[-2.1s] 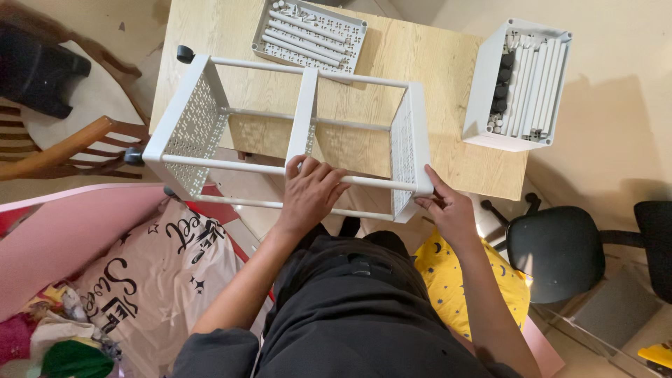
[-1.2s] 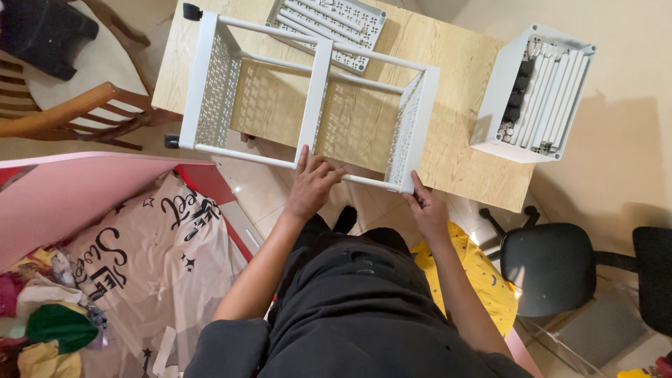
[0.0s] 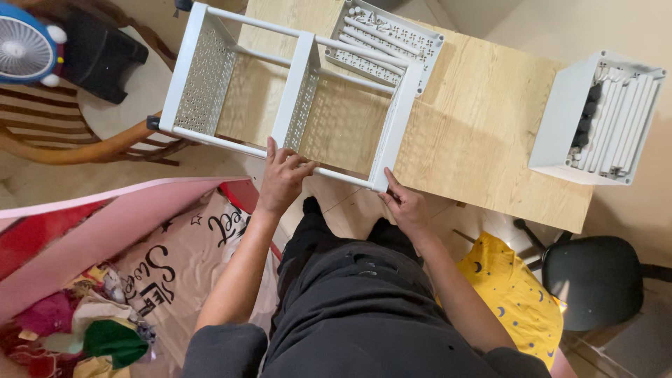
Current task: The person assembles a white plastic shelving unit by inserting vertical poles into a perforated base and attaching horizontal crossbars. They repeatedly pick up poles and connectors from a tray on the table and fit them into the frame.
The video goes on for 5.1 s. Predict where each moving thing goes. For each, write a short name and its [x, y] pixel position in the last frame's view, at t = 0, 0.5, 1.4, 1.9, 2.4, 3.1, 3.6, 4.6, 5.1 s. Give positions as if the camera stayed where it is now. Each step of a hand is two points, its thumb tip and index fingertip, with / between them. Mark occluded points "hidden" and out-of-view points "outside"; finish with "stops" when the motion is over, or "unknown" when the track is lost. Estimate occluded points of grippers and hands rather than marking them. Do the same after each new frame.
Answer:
white plastic shelving unit with wheels: [298, 99] [294, 92] [285, 95] [286, 103] [274, 91] [448, 96] [520, 116] [522, 108] [511, 103]
left hand: [305, 169]/[316, 164] [297, 166]/[311, 159] [278, 161]/[250, 136] [280, 157]/[254, 139] [238, 150]/[219, 123] [375, 82]/[400, 59] [460, 91]/[489, 74] [475, 89]/[497, 73] [468, 89]/[488, 71]
right hand: [379, 195]/[387, 168] [371, 189]/[380, 164] [337, 67]/[331, 47] [306, 45]/[294, 34] [317, 37]/[309, 20] [523, 131]/[529, 113] [593, 156]/[601, 138] [582, 135]/[590, 119] [571, 131]/[576, 116]

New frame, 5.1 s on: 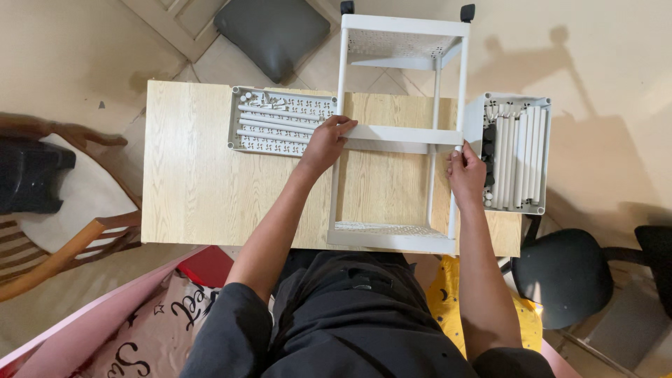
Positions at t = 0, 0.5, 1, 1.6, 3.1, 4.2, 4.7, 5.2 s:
white plastic shelving unit with wheels: [397, 136] [380, 134] [359, 139] [344, 144] [341, 127] stops
white plastic pole: [275, 136] [275, 136] [275, 136] [275, 136] [223, 135] [313, 242] [401, 298] [419, 290]
left hand: [344, 139]/[356, 120] [327, 141]/[337, 122] [306, 145]/[315, 126] [292, 151]/[299, 129] [204, 136]/[212, 132] [280, 216]/[284, 204] [355, 253]/[363, 236] [381, 239]/[388, 221]
right hand: [454, 152]/[457, 137] [438, 144]/[441, 128] [417, 149]/[416, 133] [408, 159]/[413, 144] [259, 145]/[255, 140] [288, 224]/[290, 210] [383, 264]/[388, 252] [402, 254]/[408, 246]

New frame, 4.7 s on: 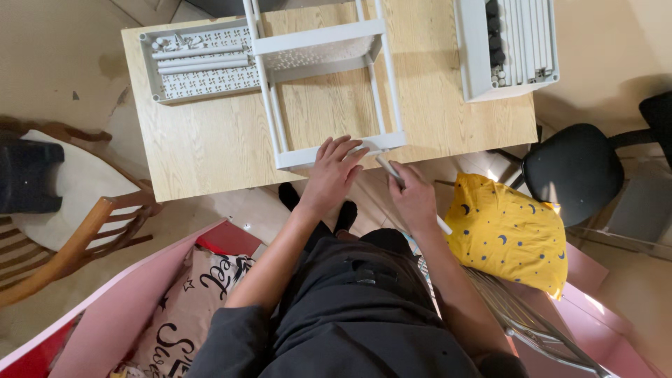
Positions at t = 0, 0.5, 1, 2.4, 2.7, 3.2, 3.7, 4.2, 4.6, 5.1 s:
white plastic pole: [414, 194] [427, 191] [421, 192] [409, 196] [410, 197] [413, 192] [412, 196] [411, 195] [412, 196] [401, 209]
left hand: [359, 168]/[365, 149] [383, 155]/[386, 136] [386, 148]/[387, 130] [382, 150]/[389, 135] [383, 151]/[390, 134] [384, 149]/[388, 125] [387, 146]/[389, 134] [385, 149]/[387, 135] [388, 152]/[383, 126] [346, 163]/[346, 145]
right hand: [389, 175]/[393, 162] [406, 167]/[410, 158] [404, 168]/[408, 159] [408, 152]/[396, 161] [413, 151]/[395, 156] [410, 167]/[415, 155] [403, 164]/[406, 168] [410, 159]/[400, 173] [416, 164]/[413, 161] [387, 161]/[389, 145]

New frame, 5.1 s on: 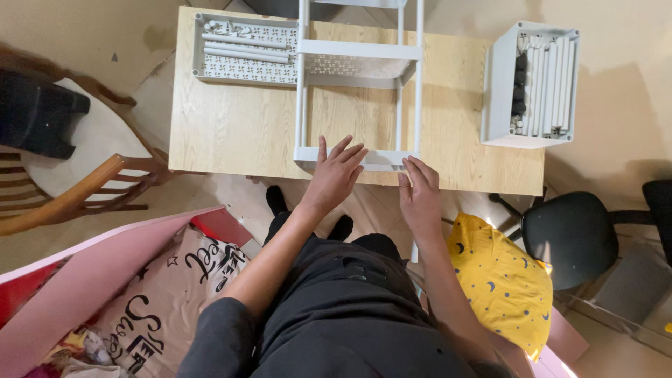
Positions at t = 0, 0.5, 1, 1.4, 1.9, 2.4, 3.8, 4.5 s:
white plastic pole: [246, 57] [246, 57] [246, 57] [246, 57] [239, 71] [225, 89] [258, 169] [319, 236]
left hand: [360, 168]/[364, 151] [258, 139]/[262, 128] [207, 105]/[212, 92] [219, 89]/[222, 67] [215, 82]/[221, 79] [212, 94]/[212, 85] [236, 144]/[239, 124] [287, 182]/[308, 171]
right hand: [400, 174]/[405, 160] [299, 129]/[295, 115] [246, 93]/[249, 80] [255, 92]/[258, 75] [254, 87]/[256, 86] [236, 96]/[246, 88] [245, 162]/[253, 149] [310, 227]/[319, 217]

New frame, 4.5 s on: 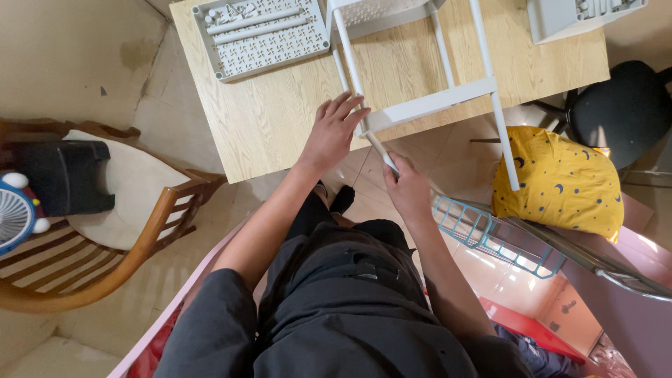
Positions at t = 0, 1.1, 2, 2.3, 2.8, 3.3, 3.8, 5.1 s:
white plastic shelving unit with wheels: [397, 21] [397, 21] [397, 21] [397, 21] [397, 21] [397, 21] [397, 21] outside
white plastic pole: [397, 171] [389, 175] [381, 181] [383, 180] [382, 181] [382, 174] [386, 179] [453, 157]
left hand: [348, 128]/[367, 109] [360, 121]/[372, 120] [363, 133]/[360, 132] [362, 131]/[360, 129] [361, 126]/[360, 125] [360, 119]/[371, 119] [358, 120]/[372, 119] [383, 126]/[387, 100]
right hand: [385, 166]/[389, 154] [378, 168]/[383, 160] [374, 168]/[379, 175] [376, 159]/[375, 179] [377, 153]/[368, 174] [372, 152]/[378, 155] [375, 142]/[372, 159] [430, 121]/[437, 107]

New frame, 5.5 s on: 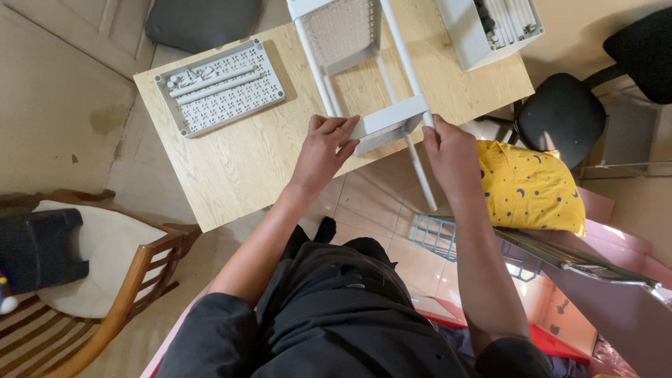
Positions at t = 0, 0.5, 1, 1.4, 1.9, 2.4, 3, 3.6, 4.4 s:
white plastic shelving unit with wheels: [342, 31] [354, 35] [350, 38] [348, 33] [355, 29] [362, 37] [354, 31] [350, 34] [348, 36]
white plastic pole: [421, 173] [414, 175] [420, 170] [402, 178] [382, 187] [365, 195] [342, 191] [347, 190] [342, 179]
white plastic pole: [448, 158] [461, 159] [472, 157] [471, 153] [478, 153] [468, 161] [431, 158] [430, 152] [412, 163]
left hand: [356, 144]/[358, 117] [378, 140]/[378, 114] [372, 145]/[373, 109] [365, 151]/[357, 128] [363, 150]/[358, 134] [352, 153]/[354, 129] [335, 142]/[347, 120] [342, 146]/[350, 125] [305, 154]/[303, 128]
right hand: [426, 128]/[428, 120] [441, 126]/[442, 113] [441, 124]/[453, 101] [382, 142]/[377, 108] [372, 139]/[382, 108] [452, 107]/[449, 96] [448, 104]/[438, 96] [449, 105]/[450, 93] [345, 148]/[343, 127]

